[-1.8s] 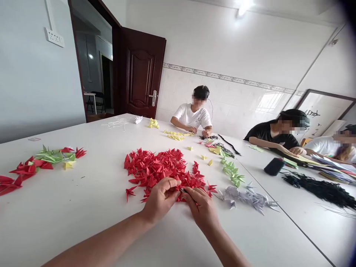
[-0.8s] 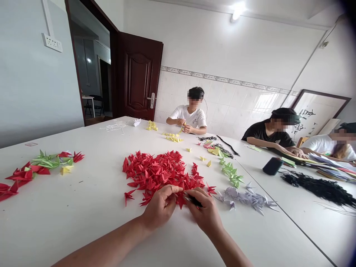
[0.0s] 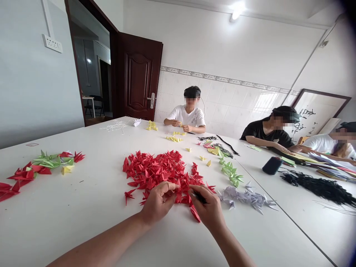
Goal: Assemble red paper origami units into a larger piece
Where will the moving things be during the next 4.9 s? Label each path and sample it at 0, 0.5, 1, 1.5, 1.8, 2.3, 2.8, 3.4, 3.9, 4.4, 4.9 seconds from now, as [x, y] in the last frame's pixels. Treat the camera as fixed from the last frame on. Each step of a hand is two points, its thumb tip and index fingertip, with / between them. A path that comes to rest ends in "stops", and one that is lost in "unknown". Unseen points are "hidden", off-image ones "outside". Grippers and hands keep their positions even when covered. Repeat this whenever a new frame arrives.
black tweezers: [199, 197] [195, 200] [195, 199] [193, 199] [197, 199] [220, 185] [222, 192] [204, 195] [216, 192] stops
red paper crane: [184, 191] [180, 193] [181, 193] [178, 194] [181, 192] [207, 193] [208, 197] stops
left hand: [175, 194]/[180, 187] [175, 195]/[180, 184] [178, 196]/[180, 183] [178, 196]/[179, 184] [179, 197]/[180, 185] [179, 198]/[181, 190] [184, 222]/[190, 222] [183, 229]/[189, 229] [184, 236]/[192, 228] [184, 236]/[192, 229] [120, 170]/[128, 166]
right hand: [193, 194]/[188, 188] [188, 198]/[184, 189] [189, 197]/[184, 194] [189, 197]/[184, 194] [190, 197]/[186, 195] [213, 179]/[210, 176] [211, 184]/[209, 181] [198, 190]/[200, 172] [206, 186]/[208, 177] [204, 185]/[213, 172] [204, 188]/[206, 179]

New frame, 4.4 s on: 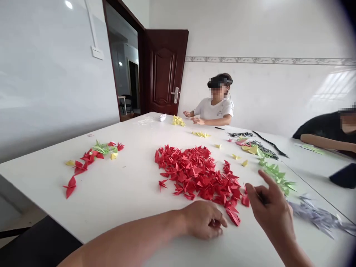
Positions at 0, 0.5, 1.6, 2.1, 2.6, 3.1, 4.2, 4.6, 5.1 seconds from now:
black tweezers: [263, 199] [259, 199] [233, 191] [224, 196] [234, 200] [235, 199] [223, 191] stops
yellow paper crane: [113, 156] [113, 156] [202, 167] [211, 180] [215, 184] [214, 183] [216, 186] stops
left hand: [220, 235]/[229, 231] [156, 161]/[163, 157] [209, 174]/[206, 165] [217, 186]/[213, 179] [221, 190]/[219, 185] [218, 184]/[217, 180] [220, 189]/[220, 186] [220, 189]/[220, 186] [220, 189]/[220, 191]
right hand: [247, 188]/[259, 174] [245, 191]/[246, 181] [231, 190]/[226, 179] [220, 199]/[215, 184] [226, 199]/[221, 189] [224, 196]/[221, 184] [225, 195]/[218, 186] stops

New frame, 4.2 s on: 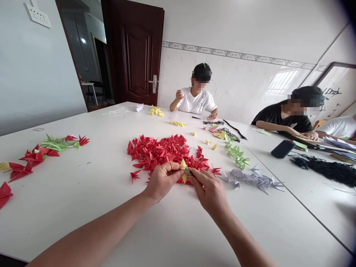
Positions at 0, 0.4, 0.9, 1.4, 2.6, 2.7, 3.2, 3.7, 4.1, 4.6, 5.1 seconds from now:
black tweezers: [190, 173] [190, 173] [190, 173] [190, 174] [189, 173] [191, 173] [203, 178] [197, 181] [221, 169] [242, 165] [236, 169]
yellow paper crane: [184, 170] [184, 171] [184, 170] [183, 171] [182, 169] [182, 169] [185, 174] [184, 176] [207, 163] [229, 157] [226, 166]
left hand: [186, 172]/[187, 169] [186, 172]/[187, 169] [186, 172]/[187, 174] [186, 172]/[186, 174] [185, 172]/[184, 167] [184, 169]/[182, 166] [188, 175]/[188, 177] [188, 176]/[188, 177] [191, 185]/[190, 188] [193, 205]/[197, 207] [190, 206]/[197, 206]
right hand: [191, 176]/[186, 170] [192, 176]/[186, 170] [191, 176]/[186, 170] [191, 176]/[186, 171] [192, 176]/[186, 171] [192, 176]/[187, 170] [194, 177]/[190, 168] [196, 183]/[186, 175] [214, 165]/[210, 163] [235, 159]/[232, 161] [228, 163]/[226, 166]

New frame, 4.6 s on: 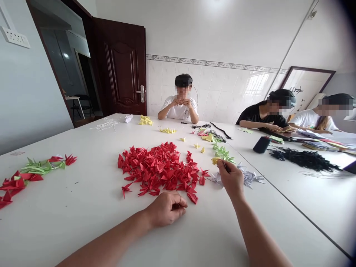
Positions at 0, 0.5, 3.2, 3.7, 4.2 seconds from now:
black tweezers: [226, 166] [222, 171] hidden [206, 177] [207, 177]
yellow paper crane: [216, 160] [215, 168] [200, 154] stops
small cluster of red and green paper cranes: [31, 173] [31, 173] [52, 174] [66, 179] [78, 172]
left hand: [185, 213]/[189, 214] [182, 214]/[190, 212] [59, 156]/[65, 168] [66, 164]/[73, 166] [56, 194]/[56, 192]

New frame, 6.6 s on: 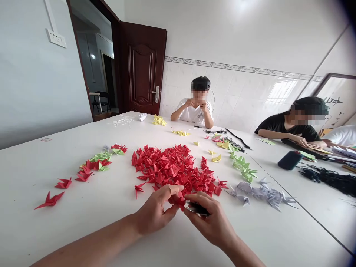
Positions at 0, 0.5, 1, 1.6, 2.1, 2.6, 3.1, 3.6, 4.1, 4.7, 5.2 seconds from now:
black tweezers: [197, 208] [212, 187] [225, 188] [224, 186] [208, 199] [196, 213] [199, 206] [193, 207] stops
red paper crane: [179, 200] [199, 180] hidden hidden hidden hidden hidden hidden hidden hidden hidden
green paper crane: hidden hidden hidden [106, 153] [176, 191] [181, 208] [176, 197] [177, 197] [177, 196] [178, 199] [181, 197]
left hand: [176, 206]/[184, 192] [167, 188]/[174, 180] [101, 166]/[103, 162] [112, 154]/[112, 151] [174, 187]/[173, 183] [183, 200]/[180, 190] [178, 194]/[177, 187] [176, 193]/[176, 187] [175, 194]/[177, 187] [177, 198]/[179, 190] [177, 199]/[180, 192]
right hand: [186, 209]/[183, 201] [206, 184]/[205, 184] [215, 185]/[217, 186] [217, 181]/[216, 185] [199, 194]/[195, 191] [190, 210]/[181, 207] [189, 207]/[186, 199] [186, 209]/[181, 203] [186, 205]/[181, 200] [187, 205]/[184, 210] [187, 205]/[184, 210]

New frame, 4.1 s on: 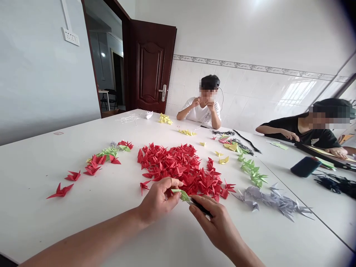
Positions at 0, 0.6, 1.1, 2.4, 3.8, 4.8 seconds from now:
black tweezers: [201, 207] [199, 208] [200, 206] [247, 181] [237, 187] [221, 194]
green paper crane: [183, 195] [184, 198] [186, 197] [164, 174] [166, 173] [204, 189]
left hand: [181, 193]/[183, 186] [183, 198]/[185, 190] [183, 199]/[186, 191] [167, 173]/[167, 166] [165, 170]/[165, 165] [182, 192]/[190, 186]
right hand: [192, 206]/[187, 199] [193, 205]/[189, 210] [193, 205]/[189, 210] [249, 176]/[247, 174] [225, 182]/[224, 179] [214, 188]/[208, 187]

